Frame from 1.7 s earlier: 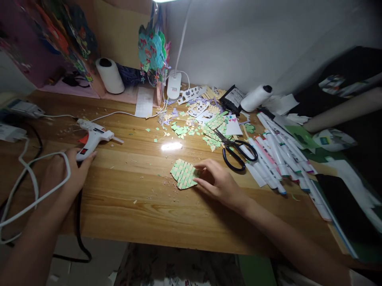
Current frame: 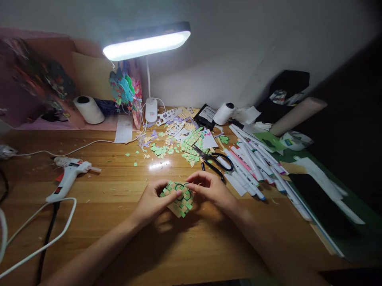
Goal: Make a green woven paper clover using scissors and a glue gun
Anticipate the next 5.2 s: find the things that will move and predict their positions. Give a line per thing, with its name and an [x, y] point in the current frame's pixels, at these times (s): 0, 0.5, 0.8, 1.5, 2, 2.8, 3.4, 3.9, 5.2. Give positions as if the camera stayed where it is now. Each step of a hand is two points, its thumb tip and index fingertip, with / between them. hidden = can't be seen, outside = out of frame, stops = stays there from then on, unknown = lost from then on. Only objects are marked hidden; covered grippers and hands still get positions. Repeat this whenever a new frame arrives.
green woven paper clover: [180, 197] [173, 183] [175, 187] [168, 184] [170, 186] [162, 170] [166, 177] stops
black scissors: [210, 159] [210, 159] [210, 159] [211, 162] [226, 165] [192, 197] [190, 204] stops
left hand: [183, 191]/[179, 194] [181, 178]/[176, 179] [183, 183]/[179, 183] [172, 174]/[169, 179] [177, 187]/[173, 181] [165, 173]/[165, 168] [172, 180]/[170, 179] [171, 181]/[167, 183] [169, 176]/[168, 169]
right hand: [186, 186]/[187, 182] [186, 186]/[189, 180] [187, 183]/[189, 183] [213, 166]/[218, 161] [206, 171]/[211, 174] [197, 193]/[177, 203] [195, 207]/[180, 220] [194, 207]/[181, 220] [199, 209]/[185, 222]

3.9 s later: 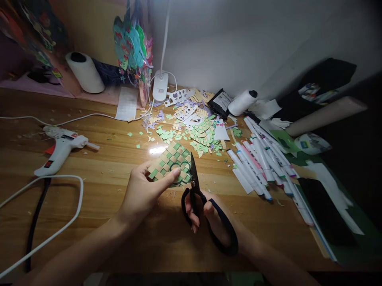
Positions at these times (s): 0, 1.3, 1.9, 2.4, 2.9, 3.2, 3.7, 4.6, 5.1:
left hand: [181, 170]/[176, 172] [180, 166]/[178, 156] [177, 163]/[175, 156] [176, 170]/[174, 164] [179, 169]/[177, 157] [179, 169]/[178, 158] [175, 168]/[174, 159] [182, 167]/[179, 167] [179, 167]/[179, 165]
right hand: [209, 205]/[187, 213] [215, 208]/[191, 215] [198, 210]/[194, 214] [216, 208]/[188, 219] [215, 206]/[183, 219] [214, 212]/[187, 220] [206, 212]/[196, 217] [212, 206]/[192, 216] [203, 209]/[198, 213]

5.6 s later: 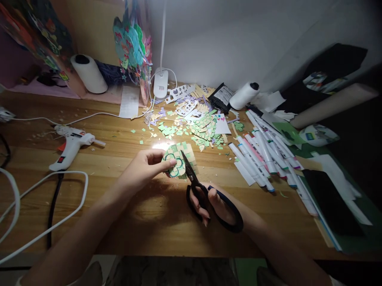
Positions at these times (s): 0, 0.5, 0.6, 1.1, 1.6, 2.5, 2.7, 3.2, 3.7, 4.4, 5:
black scissors: [199, 189] [197, 190] [197, 190] [202, 188] [199, 191] [197, 191] [196, 191] [205, 182] [216, 168] stops
left hand: [181, 163]/[176, 168] [179, 164]/[174, 169] [181, 168]/[175, 172] [179, 157]/[176, 161] [180, 158]/[175, 169] [178, 161]/[169, 172] [177, 162]/[168, 173] [175, 160]/[164, 170] [178, 157]/[169, 164] stops
right hand: [213, 192]/[197, 208] [211, 196]/[194, 208] [213, 197]/[195, 209] [203, 195]/[200, 203] [209, 198]/[194, 207] [209, 200]/[192, 208] [209, 200]/[193, 210] [214, 181]/[201, 194] [220, 175]/[221, 168] [328, 191]/[348, 192] [317, 187]/[347, 188]

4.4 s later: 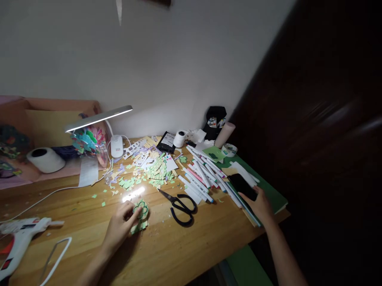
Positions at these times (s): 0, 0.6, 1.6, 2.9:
right hand: [241, 190]/[252, 185] [238, 189]/[250, 183] [260, 200]/[257, 195] [262, 202]/[255, 199]

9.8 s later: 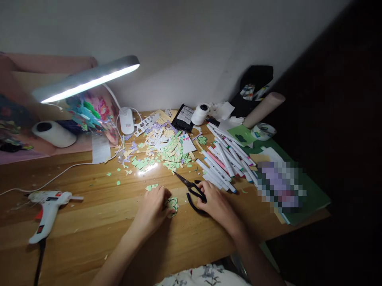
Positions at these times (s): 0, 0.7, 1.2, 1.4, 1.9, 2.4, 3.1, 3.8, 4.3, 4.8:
green woven paper clover: [172, 206] [166, 183] [165, 189] [168, 191] [151, 184] [152, 186] [151, 187] [147, 189] [150, 185] [145, 190]
black scissors: [193, 190] [192, 173] [188, 182] [190, 179] [173, 201] [171, 208] [173, 209] [172, 214] [173, 212] [171, 215]
left hand: [172, 209]/[170, 199] [171, 180]/[168, 183] [170, 185]/[167, 187] [172, 187]/[170, 188] [155, 180]/[153, 182] [155, 182]/[151, 188] [156, 183]/[151, 188] [153, 186]/[149, 189] [152, 187]/[153, 185] [150, 191]/[152, 190]
right hand: [201, 198]/[197, 190] [179, 177]/[180, 181] [172, 189]/[179, 187] [176, 183]/[182, 183] [183, 206]/[167, 210] [178, 211]/[166, 220] [178, 213]/[170, 222] [178, 219]/[171, 225] [181, 217]/[172, 223] [178, 223]/[172, 227]

